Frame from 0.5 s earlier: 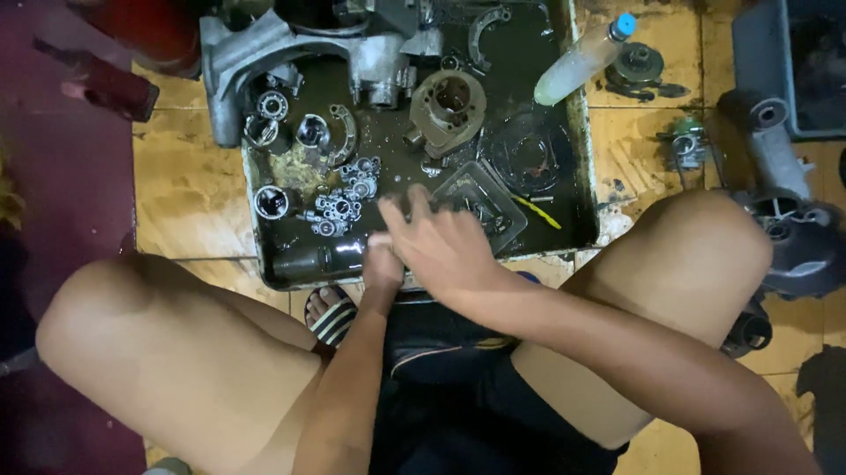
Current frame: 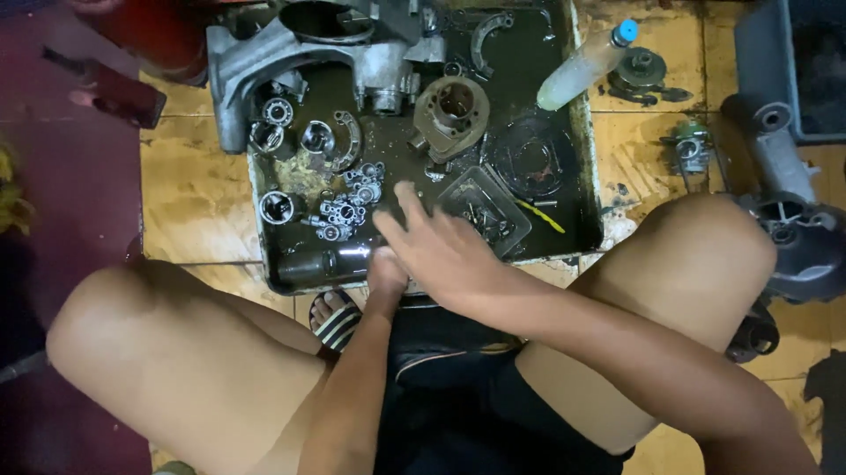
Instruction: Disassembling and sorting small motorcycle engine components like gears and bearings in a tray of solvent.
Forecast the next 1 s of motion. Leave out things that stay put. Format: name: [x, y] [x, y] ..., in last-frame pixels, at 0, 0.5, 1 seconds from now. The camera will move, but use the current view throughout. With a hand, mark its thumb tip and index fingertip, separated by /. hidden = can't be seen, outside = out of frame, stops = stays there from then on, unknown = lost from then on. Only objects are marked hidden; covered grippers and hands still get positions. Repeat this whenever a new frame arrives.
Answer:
right hand: [396, 251]/[388, 223] [399, 247]/[405, 235] [411, 243]/[410, 217]

